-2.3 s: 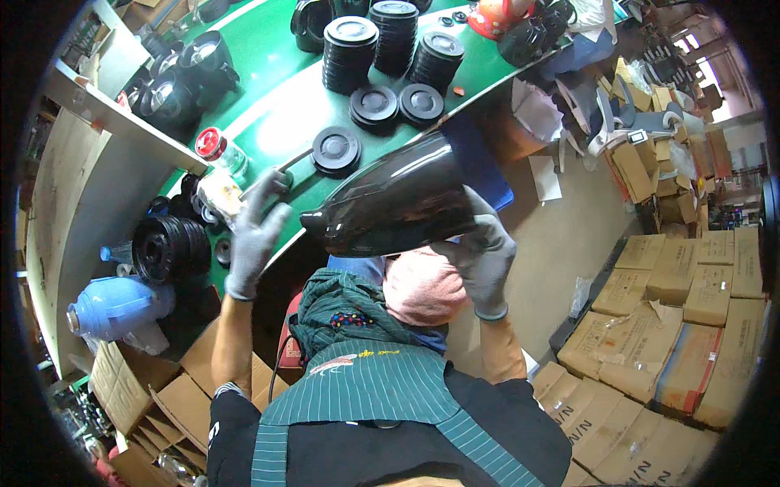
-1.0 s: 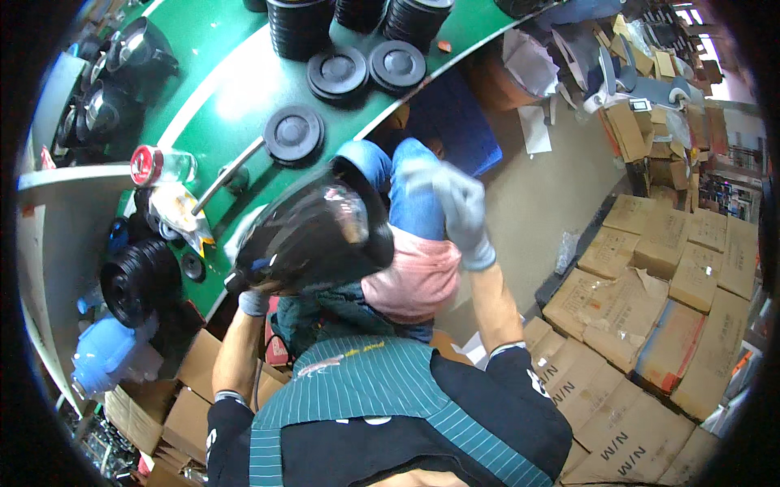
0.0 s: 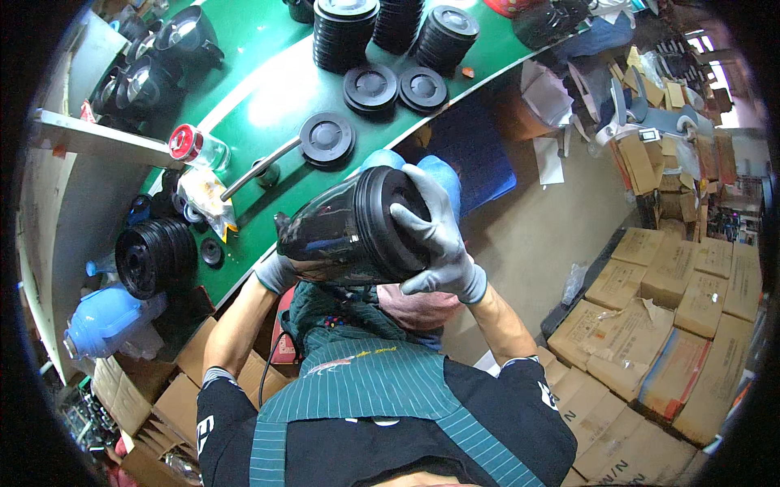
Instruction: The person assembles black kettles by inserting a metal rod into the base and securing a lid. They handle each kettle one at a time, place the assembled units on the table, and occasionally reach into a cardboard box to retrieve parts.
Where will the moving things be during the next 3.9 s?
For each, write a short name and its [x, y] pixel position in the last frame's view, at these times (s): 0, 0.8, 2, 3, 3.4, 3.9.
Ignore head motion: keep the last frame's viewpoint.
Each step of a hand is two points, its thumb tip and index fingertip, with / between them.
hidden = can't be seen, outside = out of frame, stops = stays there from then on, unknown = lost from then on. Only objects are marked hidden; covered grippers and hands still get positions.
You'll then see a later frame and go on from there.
black kettle body: [341, 229] [368, 248] [347, 253] [376, 249] [405, 254] [378, 281]
round black base lid: [397, 223] [448, 257] [434, 270] [462, 248] [426, 221] [389, 248]
metal T-handle wrench: [262, 169] [262, 169] [262, 169] [262, 169] [262, 169] [344, 176]
left hand: [302, 223]/[333, 217] [330, 241]/[333, 217] [309, 245]/[316, 214] [328, 244]/[330, 217] [338, 264]/[349, 240] [327, 209]/[329, 171]
right hand: [392, 298]/[387, 209] [459, 301]/[455, 206] [450, 304]/[447, 214] [466, 262]/[455, 221] [439, 243]/[429, 204] [396, 280]/[423, 199]

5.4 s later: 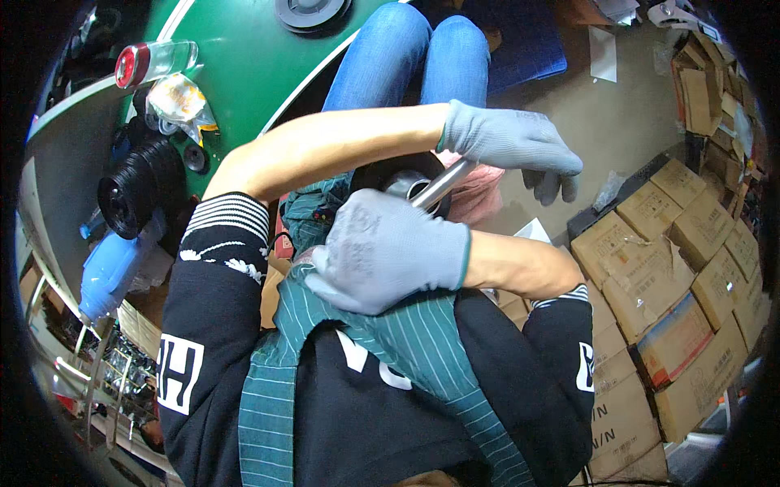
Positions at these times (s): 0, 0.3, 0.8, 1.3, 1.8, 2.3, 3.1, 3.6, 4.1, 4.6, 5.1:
black kettle body: [380, 183] [380, 183] [380, 183] [416, 133] outside hidden hidden hidden hidden hidden hidden
black kettle body: hidden hidden hidden hidden hidden hidden [224, 30] [362, 93] [272, 96] [269, 127] [278, 134]
round black base lid: [400, 174] [400, 174] [400, 174] [467, 99] hidden hidden hidden hidden hidden hidden hidden
round black base lid: [312, 9] [312, 9] [312, 9] [312, 9] [312, 9] [312, 9] [312, 9] [312, 9] [312, 9] [312, 7] [351, 37]
metal T-handle wrench: [433, 191] [441, 189] [379, 39] [240, 59] stops
left hand: [565, 170]/[562, 189] [522, 73]/[538, 69] [341, 32]/[336, 7] [250, 86]/[220, 82] outside unknown
right hand: [322, 284]/[349, 263] [381, 291]/[354, 266] [503, 198]/[506, 133] [455, 163]/[490, 103] outside [424, 42]/[374, 52] [279, 81]/[203, 41] [432, 99]/[441, 72] [334, 7]/outside [327, 35]/outside [339, 64]/outside

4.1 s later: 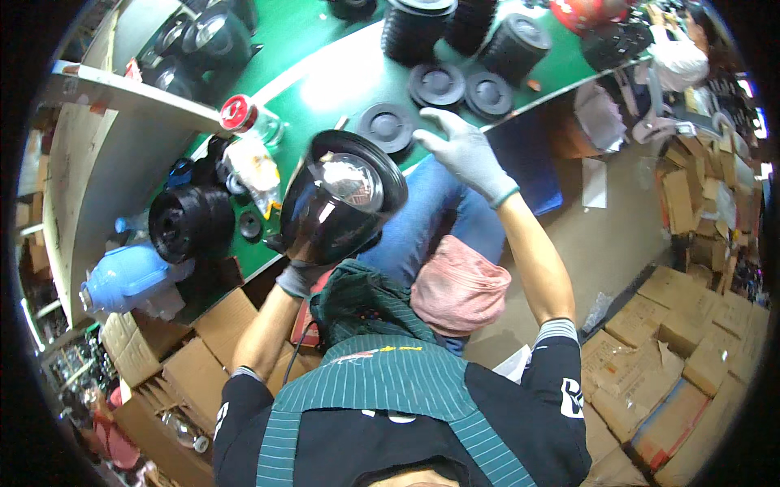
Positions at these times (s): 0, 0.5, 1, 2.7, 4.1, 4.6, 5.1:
black kettle body: [339, 198] [326, 221] [339, 232] [384, 275] [462, 280] [433, 303] [433, 303]
round black base lid: [385, 128] [381, 133] [424, 175] [471, 291] [515, 267] [456, 293] [456, 293]
metal T-handle wrench: [340, 124] [340, 124] [340, 124] [340, 124] [340, 124] [413, 204] [460, 266]
left hand: [339, 234]/[347, 209] [339, 248]/[356, 230] [301, 259]/[298, 233] [348, 251]/[355, 221] [396, 283]/[413, 256] [381, 205]/[387, 178] [448, 276]/[440, 221]
right hand: [414, 146]/[417, 119] [387, 161]/[368, 105] [428, 195]/[429, 134] [474, 299]/[485, 226] [506, 263]/[494, 217] [521, 231]/[483, 192] [485, 214]/[459, 199]

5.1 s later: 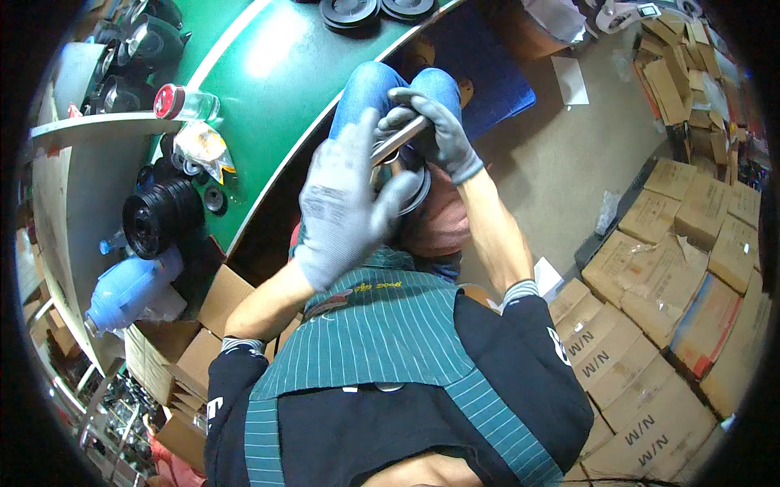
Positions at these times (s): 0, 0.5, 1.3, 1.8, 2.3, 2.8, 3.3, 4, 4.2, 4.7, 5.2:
black kettle body: [408, 209] [408, 209] [378, 218] [393, 98] outside outside outside outside outside hidden hidden
black kettle body: hidden hidden hidden [146, 11] [146, 11] [155, 7] hidden [330, 103] [334, 132] [291, 132] [283, 125]
round black base lid: [408, 183] [408, 183] [379, 174] [465, 54] hidden hidden hidden hidden hidden hidden hidden
metal T-handle wrench: [388, 149] [404, 184] [262, 106] [253, 116] stops
left hand: [387, 169]/[359, 113] [488, 121]/[505, 158] [264, 119]/[255, 104] [311, 175]/[280, 141] [217, 6]/[193, 7] [154, 4]/[146, 5] unknown
right hand: [421, 101]/[390, 96] [344, 291]/[373, 263] [383, 224]/[399, 156] [461, 91]/[452, 74] [400, 77]/[362, 94] [382, 90]/[349, 114] [358, 84]/[339, 93] [380, 145]/[391, 113] [391, 175]/[406, 141] [378, 62]/[375, 40] [336, 30]/outside

